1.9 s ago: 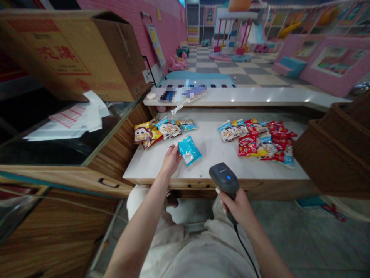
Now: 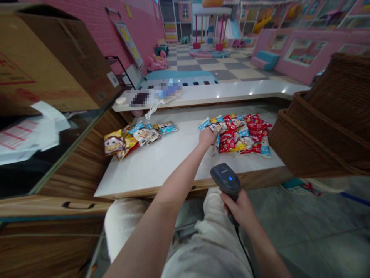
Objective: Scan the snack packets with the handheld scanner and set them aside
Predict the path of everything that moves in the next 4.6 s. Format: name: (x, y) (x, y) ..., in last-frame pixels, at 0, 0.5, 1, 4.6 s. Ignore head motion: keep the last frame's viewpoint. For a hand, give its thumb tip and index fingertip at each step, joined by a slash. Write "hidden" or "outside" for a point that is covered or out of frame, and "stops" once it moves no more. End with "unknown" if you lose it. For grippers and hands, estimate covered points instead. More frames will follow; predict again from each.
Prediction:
dark gray handheld barcode scanner: (227, 181) (224, 179) (208, 180) (215, 181)
blue snack packet: (146, 136) (146, 136) (150, 134) (210, 147)
right hand: (216, 190)/(225, 202) (213, 190)/(222, 202) (200, 193)/(208, 204) (205, 193)/(214, 205)

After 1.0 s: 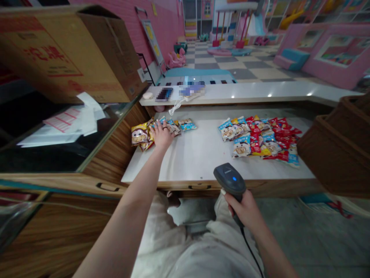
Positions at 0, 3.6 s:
dark gray handheld barcode scanner: (230, 181) (238, 182)
blue snack packet: (172, 129) (235, 148)
left hand: (174, 134)/(165, 122) (194, 139)/(187, 126)

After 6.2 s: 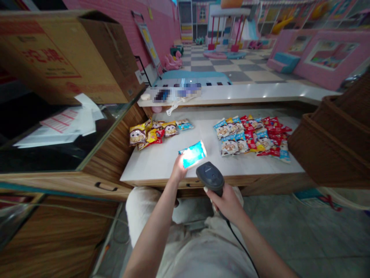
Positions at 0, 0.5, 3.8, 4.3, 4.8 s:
dark gray handheld barcode scanner: (211, 178) (210, 178) (227, 173) (218, 176) (215, 176)
blue snack packet: (193, 154) (191, 154) (219, 127) stops
blue snack packet: (184, 124) (184, 124) (189, 122) (192, 152) (193, 154)
left hand: (189, 161)/(187, 155) (187, 150)/(185, 153) (191, 127)/(189, 124) (189, 151)/(188, 150) (189, 152)/(187, 150)
right hand: (204, 190)/(210, 195) (204, 190)/(210, 194) (221, 184)/(227, 192) (211, 186)/(216, 191) (209, 187)/(216, 195)

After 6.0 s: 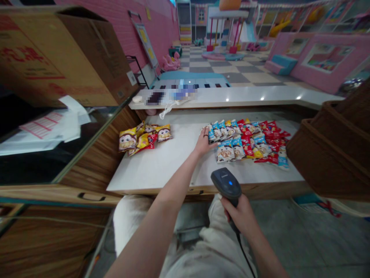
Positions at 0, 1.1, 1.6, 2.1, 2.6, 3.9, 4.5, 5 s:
dark gray handheld barcode scanner: hidden (211, 189) (212, 189) (205, 187) (200, 186) (230, 190) (212, 186) (210, 187)
yellow snack packet: (128, 140) (125, 136) (175, 155) (186, 158) (187, 158) (220, 148) stops
yellow snack packet: (142, 142) (142, 142) (142, 142) (142, 142) (142, 142) (142, 142) (140, 142) (132, 142)
left hand: (222, 144)/(211, 128) (134, 143)/(127, 133) (175, 157)/(172, 151) (182, 158)/(181, 155) (177, 156)/(180, 153) (234, 153)/(220, 142) (148, 150)/(139, 138) (137, 143)/(135, 141)

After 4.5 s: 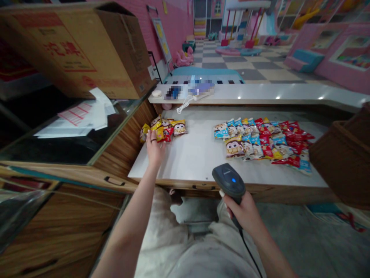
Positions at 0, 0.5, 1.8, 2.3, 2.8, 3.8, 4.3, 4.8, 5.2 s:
dark gray handheld barcode scanner: (229, 181) (228, 182) (217, 185) (230, 184) (241, 184) (232, 183) (228, 184) (215, 181) (214, 181)
yellow snack packet: (158, 134) (152, 134) (198, 155) (207, 146) (231, 147) (221, 148) stops
yellow snack packet: (179, 127) (179, 127) (179, 127) (179, 127) (179, 127) (189, 135) (195, 150) (198, 154) (199, 154)
left hand: (165, 142)/(157, 130) (156, 134)/(153, 133) (192, 149)/(194, 151) (206, 142)/(206, 143) (233, 141)/(225, 146) (195, 141)/(194, 134) (182, 149)/(188, 147) (190, 150)/(193, 153) (191, 151)/(194, 152)
right hand: (219, 194)/(227, 205) (219, 194)/(228, 209) (211, 196)/(215, 201) (222, 197)/(229, 205) (233, 196)/(238, 208) (225, 196)/(231, 207) (218, 197)/(226, 207) (208, 194)/(213, 199) (207, 194)/(213, 199)

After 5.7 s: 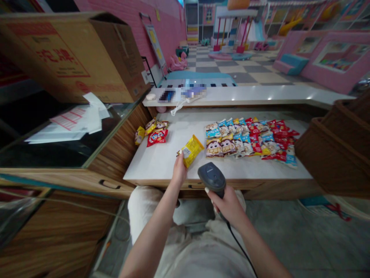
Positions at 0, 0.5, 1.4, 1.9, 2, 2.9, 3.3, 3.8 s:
dark gray handheld barcode scanner: (217, 177) (226, 177) (217, 178) (216, 179) (216, 179) (220, 178) (221, 178) (227, 178)
yellow snack packet: (191, 151) (206, 128) stops
red snack packet: (157, 137) (157, 137) (160, 137) (182, 148) (187, 152) (191, 158) (191, 152) (205, 144)
left hand: (183, 149)/(186, 150) (213, 131)/(207, 125) (162, 142)/(159, 134) (175, 143)/(179, 148) (181, 145)/(185, 151) (185, 150)/(188, 157) (188, 145)/(189, 146) (216, 150)/(207, 143)

